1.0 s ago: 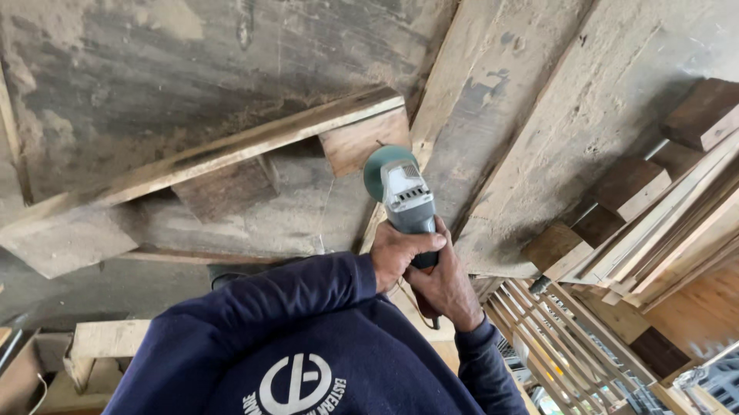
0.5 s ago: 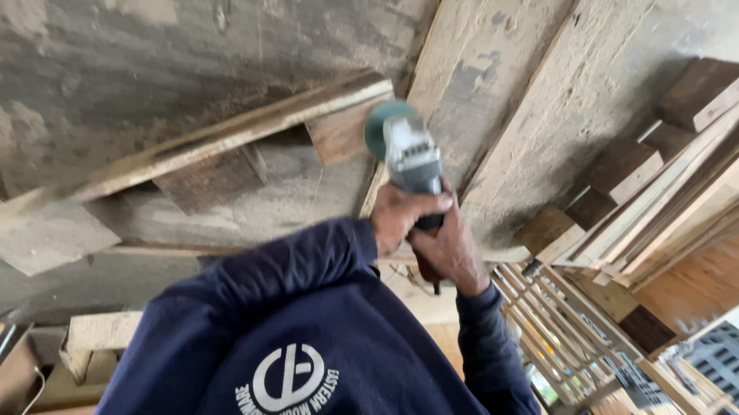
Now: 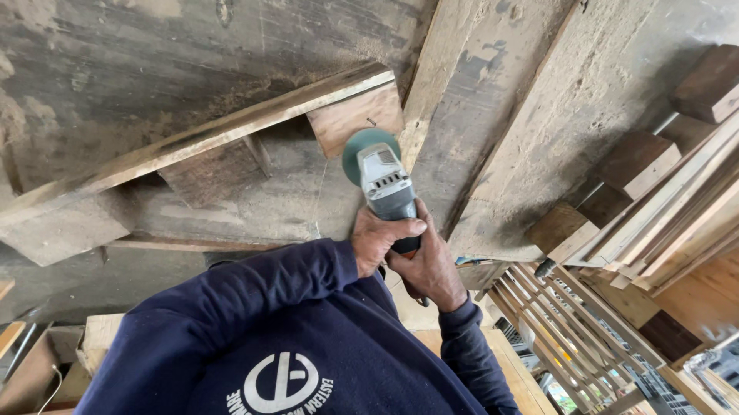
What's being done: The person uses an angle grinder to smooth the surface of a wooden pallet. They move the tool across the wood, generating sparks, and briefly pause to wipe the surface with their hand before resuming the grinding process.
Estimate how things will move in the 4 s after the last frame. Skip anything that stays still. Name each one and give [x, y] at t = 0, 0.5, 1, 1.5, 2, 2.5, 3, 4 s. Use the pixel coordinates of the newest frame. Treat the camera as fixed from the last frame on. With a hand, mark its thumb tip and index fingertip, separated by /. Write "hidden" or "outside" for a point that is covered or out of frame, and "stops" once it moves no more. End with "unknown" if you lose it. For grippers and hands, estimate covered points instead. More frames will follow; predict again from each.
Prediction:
angle grinder with green disc: [387, 189] [407, 175] [433, 160] [421, 137] [351, 176] [365, 176] [362, 188] [382, 190]
left hand: [418, 225]/[414, 209] [438, 212]/[434, 195] [462, 203]/[461, 188] [451, 189]/[451, 170] [389, 219]/[387, 199] [396, 219]/[395, 202] [396, 228]/[396, 210] [413, 229]/[412, 208]
right hand: [387, 252]/[420, 195] [408, 234]/[441, 179] [427, 225]/[465, 173] [415, 209]/[458, 150] [365, 250]/[395, 185] [368, 250]/[402, 191] [366, 255]/[399, 196] [385, 248]/[420, 195]

